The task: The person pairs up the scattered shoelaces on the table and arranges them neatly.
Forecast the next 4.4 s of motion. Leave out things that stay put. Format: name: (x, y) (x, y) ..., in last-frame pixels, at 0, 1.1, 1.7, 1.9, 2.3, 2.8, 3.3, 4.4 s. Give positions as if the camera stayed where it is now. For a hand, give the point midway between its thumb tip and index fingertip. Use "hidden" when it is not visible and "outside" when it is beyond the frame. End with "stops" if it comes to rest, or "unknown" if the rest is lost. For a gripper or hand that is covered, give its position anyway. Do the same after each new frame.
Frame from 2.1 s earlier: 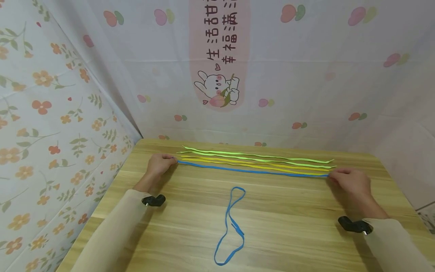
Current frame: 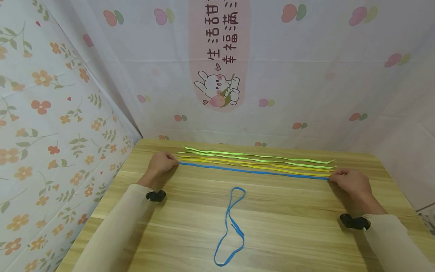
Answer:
blue shoelace: (230, 226) (230, 226) (230, 226) (230, 226) (230, 226) (230, 226) (235, 227) (238, 228)
left hand: (177, 164) (178, 163) (176, 166) (181, 171) (206, 187) (229, 222) (235, 228) (232, 230)
right hand: (336, 179) (335, 179) (341, 181) (335, 183) (299, 195) (259, 219) (246, 230) (250, 235)

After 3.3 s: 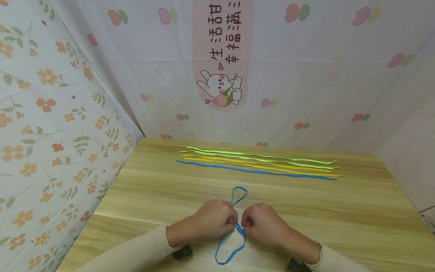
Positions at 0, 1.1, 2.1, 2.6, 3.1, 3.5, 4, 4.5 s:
blue shoelace: (237, 226) (239, 228) (237, 209) (237, 198) (242, 202) (252, 199) (259, 186) (263, 181)
left hand: (236, 227) (234, 229) (217, 208) (204, 196) (187, 186) (179, 180) (172, 177) (169, 172)
right hand: (248, 229) (252, 235) (275, 210) (292, 200) (318, 196) (341, 194) (364, 191) (377, 191)

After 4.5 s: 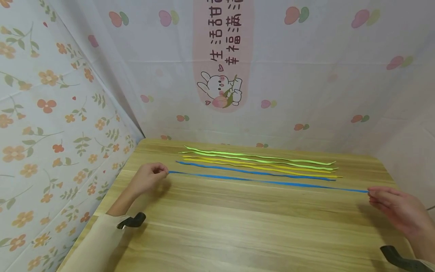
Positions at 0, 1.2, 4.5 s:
right hand: (376, 192) (371, 189) (349, 185)

